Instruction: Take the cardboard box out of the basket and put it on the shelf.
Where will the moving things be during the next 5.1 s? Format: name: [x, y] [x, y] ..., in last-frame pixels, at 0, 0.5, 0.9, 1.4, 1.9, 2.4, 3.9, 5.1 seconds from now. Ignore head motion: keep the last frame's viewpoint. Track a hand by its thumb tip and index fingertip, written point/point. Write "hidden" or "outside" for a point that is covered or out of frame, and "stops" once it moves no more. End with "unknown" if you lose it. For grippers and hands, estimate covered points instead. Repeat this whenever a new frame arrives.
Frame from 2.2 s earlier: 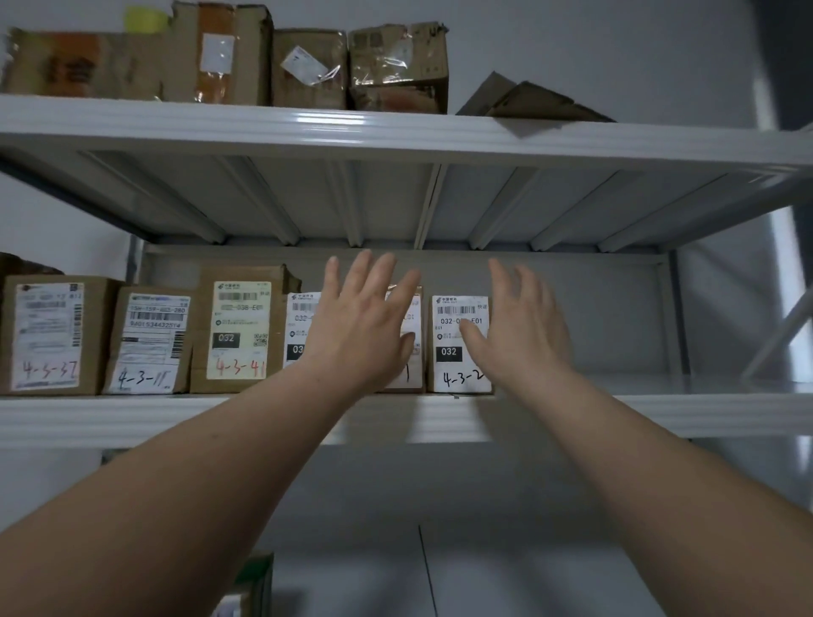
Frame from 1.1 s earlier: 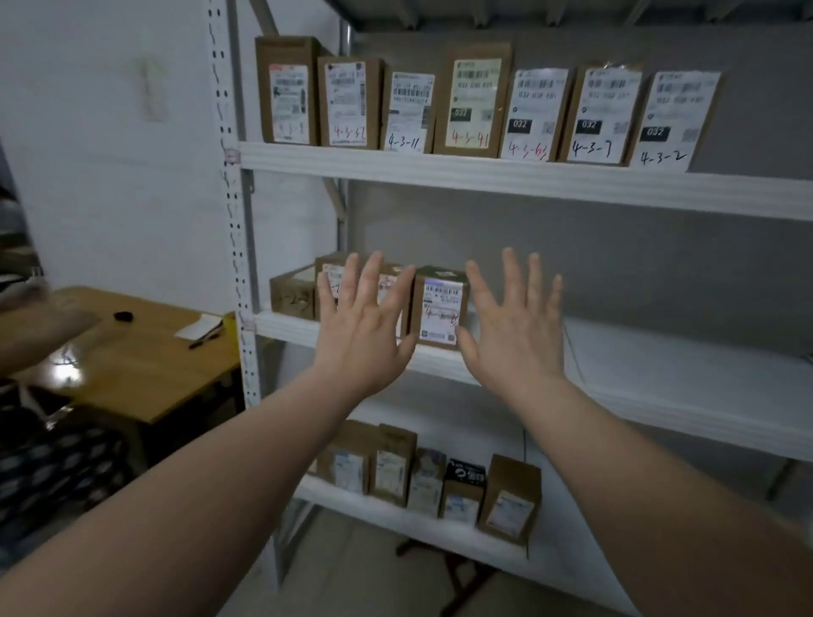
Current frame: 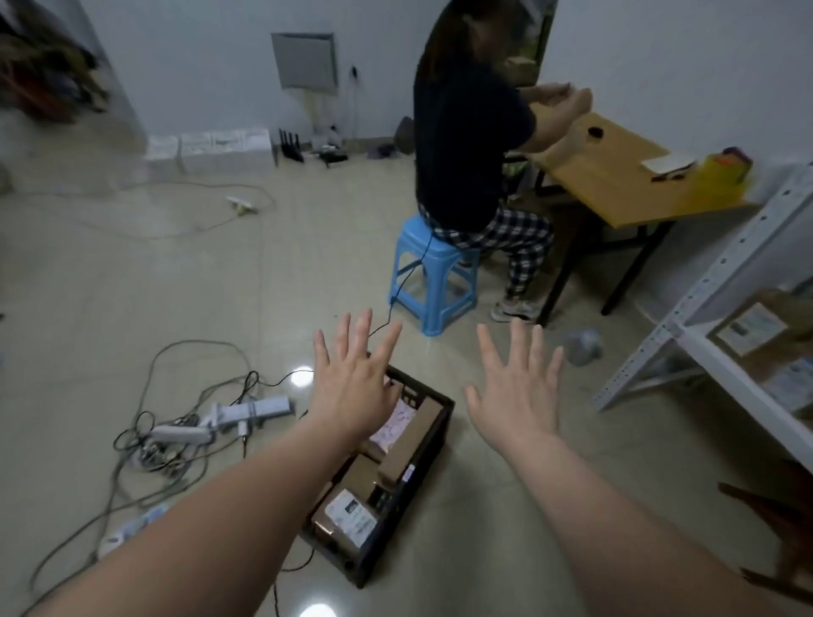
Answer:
brown cardboard box labeled 4-2-62: hidden hidden [305, 459] [305, 459] [293, 473] [305, 465] [386, 303] [766, 435]
left hand: [403, 373]/[395, 310] [315, 398]/[302, 348] [302, 416]/[289, 375] [295, 458]/[289, 423] [286, 474]/[285, 448] [278, 471]/[287, 443] [373, 294]/[389, 310] [757, 416]/[754, 435]
right hand: [464, 375]/[484, 315] [380, 392]/[389, 345] [364, 400]/[368, 364] [329, 451]/[336, 418] [286, 502]/[300, 457] [302, 479]/[317, 440] [389, 315]/[393, 319] outside

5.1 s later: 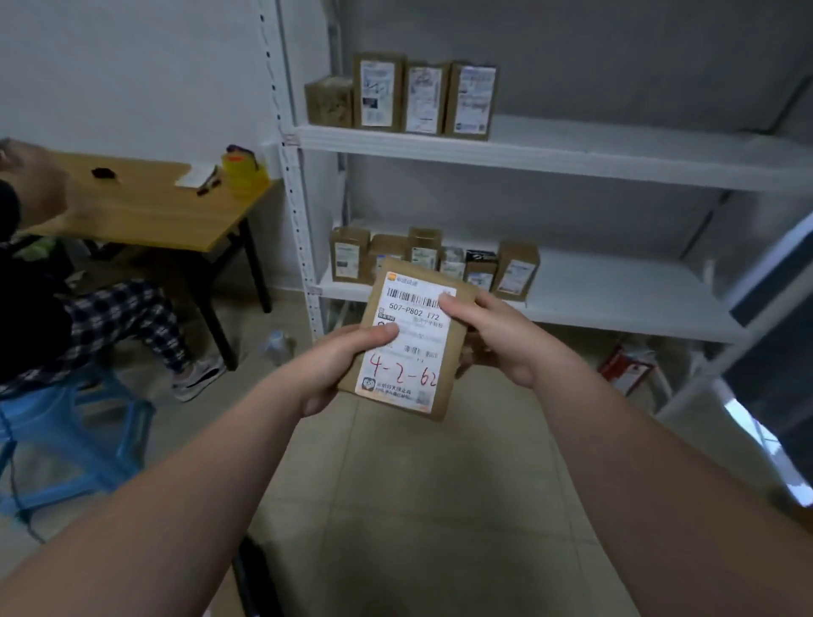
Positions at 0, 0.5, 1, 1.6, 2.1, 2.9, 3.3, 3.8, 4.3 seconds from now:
brown cardboard box labeled 4-2-62: [409, 340] [554, 233] [567, 152] [529, 109] [519, 110] stops
left hand: [398, 337]/[405, 343] [563, 216]/[557, 238] [538, 134]/[515, 107] [489, 89]/[489, 54] [499, 95]/[491, 65] [499, 93]/[492, 66] [492, 97]/[494, 55] [484, 106]/[489, 60] [480, 163]/[481, 118]
right hand: [431, 298]/[437, 298] [580, 193]/[580, 195] [588, 125]/[612, 97] [531, 94]/[559, 65] [531, 102]/[535, 69] [531, 103]/[532, 68] [527, 103]/[535, 64] [526, 110]/[527, 69] [512, 161]/[504, 123]

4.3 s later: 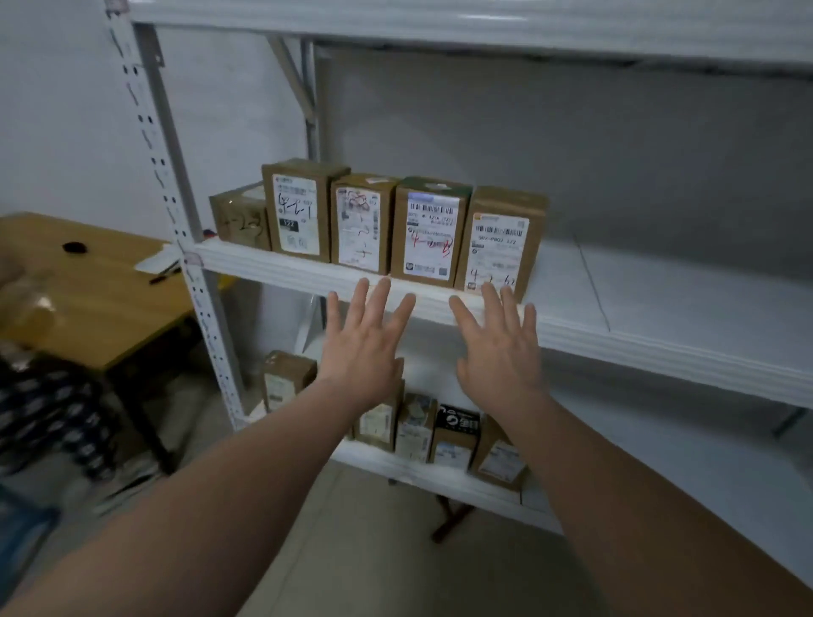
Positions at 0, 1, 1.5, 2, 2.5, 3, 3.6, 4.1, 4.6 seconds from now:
left hand: [407, 350]/[411, 282] outside unknown
right hand: [465, 348]/[454, 288] outside unknown

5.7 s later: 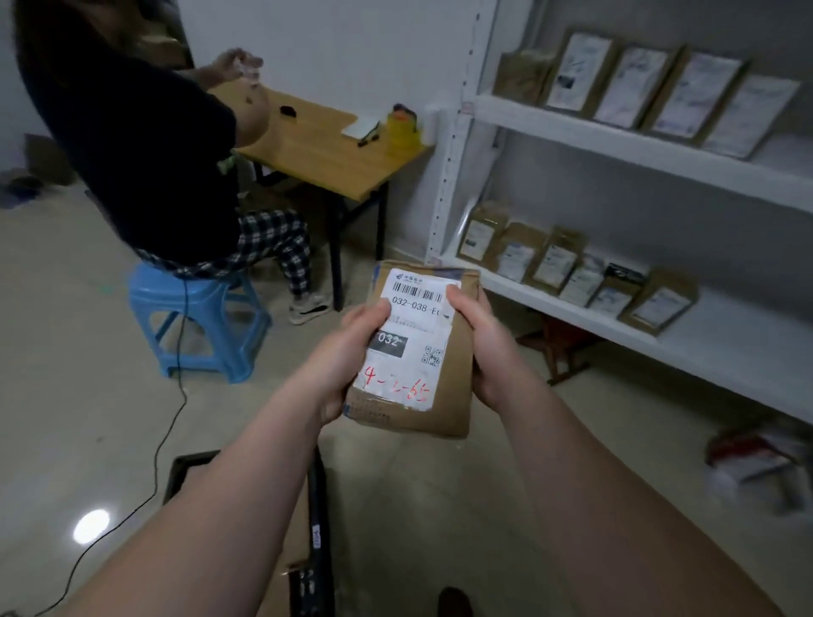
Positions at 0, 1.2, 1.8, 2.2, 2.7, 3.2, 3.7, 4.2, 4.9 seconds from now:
brown cardboard box labeled 4-2-65: [412, 349] outside outside outside outside outside outside hidden hidden
left hand: [389, 304]/[391, 313] outside outside [812, 91]/outside [807, 98]/[812, 67] outside [771, 82]/[796, 15] [627, 141]/[626, 67] [290, 491]/[201, 450]
right hand: [439, 291]/[453, 281] outside outside outside outside outside [812, 67]/outside [637, 127]/[651, 59] [323, 430]/[282, 362]

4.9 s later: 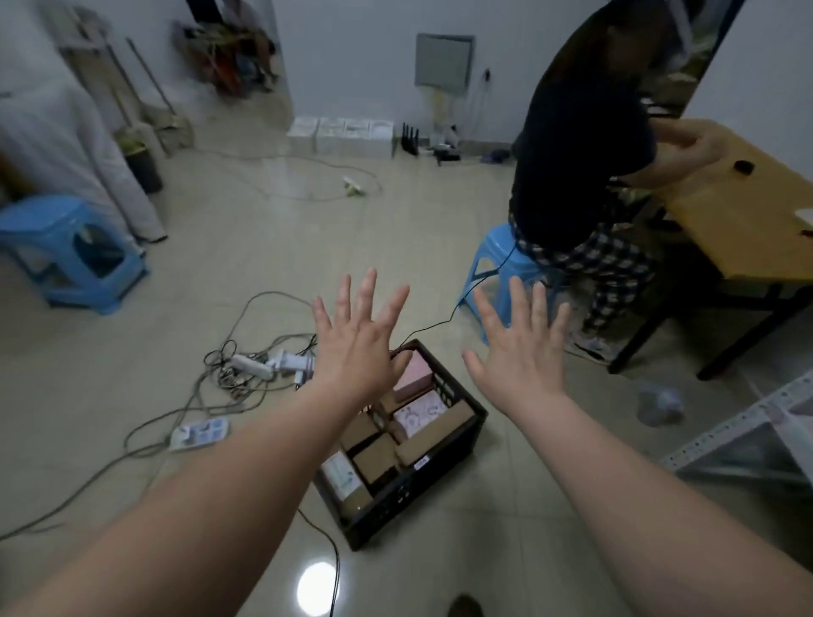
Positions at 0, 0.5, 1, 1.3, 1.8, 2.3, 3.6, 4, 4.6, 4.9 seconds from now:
pink cardboard box: [413, 374] [413, 374] [413, 374] [413, 374] [413, 374] [410, 370] [424, 340] [452, 323] [501, 299] [516, 296]
left hand: [414, 343]/[404, 275] [365, 333]/[357, 289] [367, 333]/[366, 300] [369, 336]/[374, 306] [384, 368]/[391, 340] [402, 390]/[409, 361] [400, 311]/[419, 325] [421, 290]/[434, 294] [459, 254]/[473, 264] [472, 259]/[485, 262]
right hand: [461, 340]/[479, 278] [415, 338]/[427, 298] [422, 342]/[435, 318] [414, 353]/[435, 335] [401, 392]/[424, 377] [407, 407]/[426, 391] [442, 314]/[461, 346] [470, 297]/[479, 315] [531, 280]/[553, 306] [543, 300]/[546, 325]

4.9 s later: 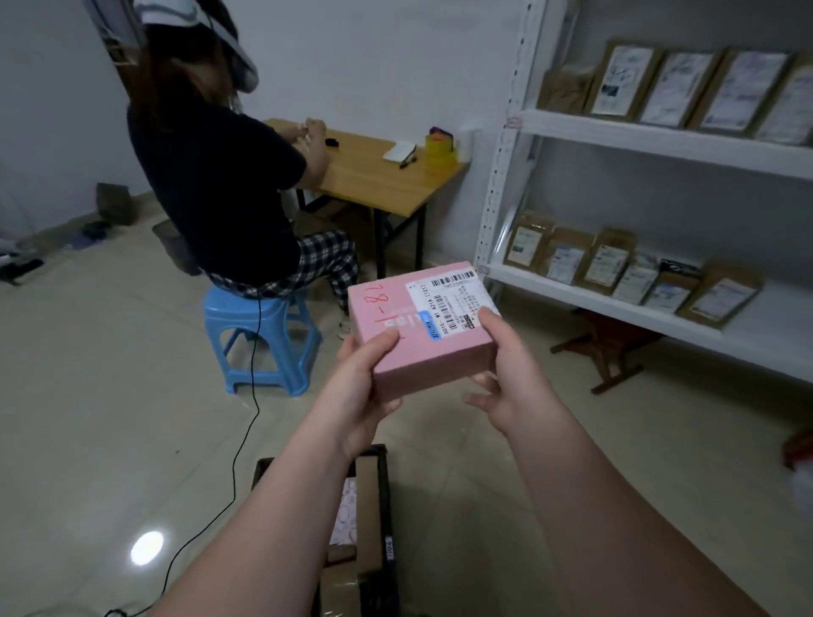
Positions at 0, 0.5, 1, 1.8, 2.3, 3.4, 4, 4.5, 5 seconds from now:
pink cardboard box: [423, 328] [522, 357] [712, 284] outside outside [793, 304] [767, 308] [779, 298] hidden
left hand: [396, 332]/[392, 325] [488, 284]/[493, 307] [702, 183]/[711, 221] outside outside [737, 286]/[748, 269] [732, 282]/[742, 273] [738, 286]/[750, 265] [768, 241]/[770, 217]
right hand: [474, 312]/[470, 328] [545, 302]/[549, 304] [735, 234]/[699, 246] outside outside [794, 313]/[812, 292] [777, 313]/[786, 287] [788, 297]/[798, 267] [810, 245]/[808, 220]

